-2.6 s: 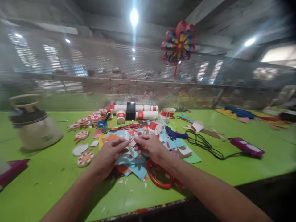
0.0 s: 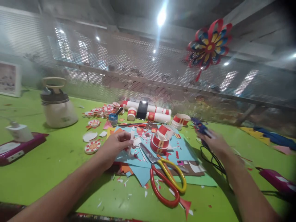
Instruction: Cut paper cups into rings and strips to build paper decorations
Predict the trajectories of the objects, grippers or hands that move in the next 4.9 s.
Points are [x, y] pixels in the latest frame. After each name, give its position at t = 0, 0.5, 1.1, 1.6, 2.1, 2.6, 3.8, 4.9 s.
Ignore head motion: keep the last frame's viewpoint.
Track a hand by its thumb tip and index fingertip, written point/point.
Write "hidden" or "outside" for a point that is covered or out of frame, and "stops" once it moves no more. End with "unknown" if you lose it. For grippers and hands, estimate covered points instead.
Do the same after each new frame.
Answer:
blue hot glue gun: [202, 129] [172, 150] [171, 152] [170, 154] [169, 153] [169, 155] [170, 154] [169, 156]
small white paper piece: [136, 142] [140, 148] [141, 152] [139, 153] [140, 154] [141, 154] [140, 156] [140, 156]
left hand: [136, 142]/[134, 142] [139, 148]/[139, 145] [141, 151]/[142, 151] [140, 151]/[139, 149] [141, 152]/[138, 150] [140, 152]/[137, 151] [140, 154]/[138, 152] [140, 155]/[137, 153]
right hand: [196, 132]/[194, 129] [178, 158]/[168, 165] [175, 162]/[167, 167] [176, 163]/[170, 171] [174, 162]/[168, 171] [175, 163]/[171, 173] [174, 161]/[172, 173] [174, 164]/[173, 177]

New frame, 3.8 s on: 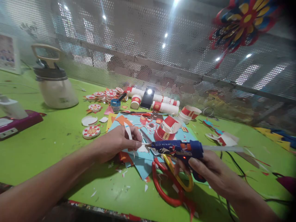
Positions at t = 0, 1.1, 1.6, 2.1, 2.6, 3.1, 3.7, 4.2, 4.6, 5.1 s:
blue hot glue gun: [181, 150] [181, 153] [188, 150] [204, 129] [189, 138] [195, 143] stops
pointed white paper strip: [129, 134] [129, 135] [127, 132] [129, 134] [130, 137] [131, 139] [135, 147] [137, 150] [163, 125] [150, 156]
small white paper piece: [143, 147] [143, 148] [142, 145] [145, 148] [145, 151] [147, 156] [146, 174] [146, 173] [145, 175] [146, 162]
left hand: [144, 146]/[141, 143] [143, 147]/[140, 144] [141, 143]/[138, 140] [145, 145]/[141, 141] [144, 151]/[141, 145] [146, 155]/[143, 148] [144, 170]/[145, 170] [141, 170]/[139, 173] [146, 173]/[153, 166] [149, 159]/[151, 150]
right hand: [186, 159]/[181, 172] [186, 163]/[181, 177] [196, 161]/[188, 173] [199, 133]/[200, 131] [193, 137]/[193, 133] [155, 151]/[153, 158] [136, 150]/[139, 145] [134, 156]/[140, 155] [159, 135]/[164, 138] [151, 150]/[156, 152]

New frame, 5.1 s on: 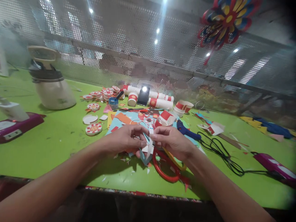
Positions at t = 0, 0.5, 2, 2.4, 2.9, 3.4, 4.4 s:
pointed white paper strip: [150, 143] [149, 145] [147, 144] [147, 144] [145, 144] [144, 142] [144, 145]
small white paper piece: [148, 148] [147, 146] [146, 143] stops
left hand: [150, 145]/[150, 138] [149, 144]/[147, 136] [149, 139]/[146, 131] [150, 141]/[146, 133] [149, 142]/[146, 133] [148, 140]/[145, 130] [145, 144]/[144, 134]
right hand: [151, 137]/[155, 140] [148, 138]/[154, 142] [145, 134]/[151, 140] [145, 134]/[151, 140] [148, 131]/[150, 141] [144, 138]/[147, 142] [146, 138]/[149, 144]

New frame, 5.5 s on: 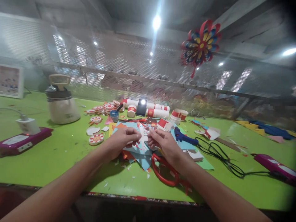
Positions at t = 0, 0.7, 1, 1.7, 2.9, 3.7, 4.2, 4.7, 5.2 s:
pointed white paper strip: [143, 139] [142, 138] [142, 137] [143, 142] [143, 146] [143, 144] [141, 144] [145, 139] [145, 139]
left hand: [144, 138]/[139, 141] [144, 137]/[140, 141] [143, 138]/[140, 142] [145, 140]/[143, 144] [146, 142]/[141, 146] [148, 142]/[143, 144] [145, 140]/[141, 143] [136, 130]/[132, 126] [137, 124]/[133, 129]
right hand: [148, 132]/[147, 140] [140, 143]/[146, 150] [140, 143]/[146, 150] [143, 141]/[145, 145] [141, 144]/[144, 149] [143, 146]/[145, 149] [145, 141]/[145, 146] [148, 136]/[149, 142] [149, 135]/[149, 142]

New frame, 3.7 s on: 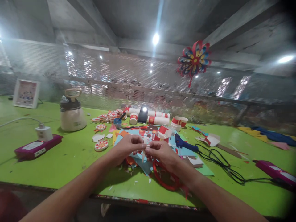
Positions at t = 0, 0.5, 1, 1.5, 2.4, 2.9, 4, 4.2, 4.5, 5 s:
small white paper piece: [146, 145] [143, 148] [146, 144] [146, 143] [144, 145] [145, 145] [141, 148] [143, 149] [143, 150] [141, 152]
left hand: [149, 146]/[144, 149] [146, 145]/[143, 148] [138, 136]/[135, 133] [139, 131]/[136, 136] [145, 142]/[143, 145] [145, 143]/[143, 146] [131, 127]/[131, 132] [119, 121]/[121, 125] [94, 127]/[94, 129] [97, 138]/[101, 130]
right hand: [144, 150]/[146, 153] [146, 146]/[147, 151] [149, 142]/[150, 147] [150, 141]/[150, 147] [147, 145]/[147, 149] [147, 144]/[148, 149] [146, 147]/[148, 152] [145, 147]/[147, 152] [145, 149]/[146, 149] [144, 150]/[145, 152]

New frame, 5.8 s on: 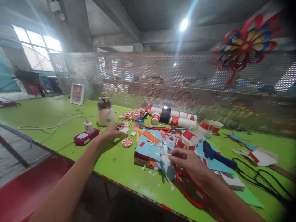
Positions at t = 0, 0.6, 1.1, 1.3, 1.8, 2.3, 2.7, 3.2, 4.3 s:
plain white paper disc: [124, 130] [125, 126] [124, 134] [124, 135] [125, 135] hidden hidden hidden [133, 129]
left hand: [125, 134]/[126, 126] [126, 130]/[126, 121] [122, 138]/[124, 129] [121, 139]/[124, 129] [127, 142]/[131, 130] [127, 146]/[134, 135] [130, 144]/[136, 132] [129, 144]/[133, 131] [132, 133]/[134, 119]

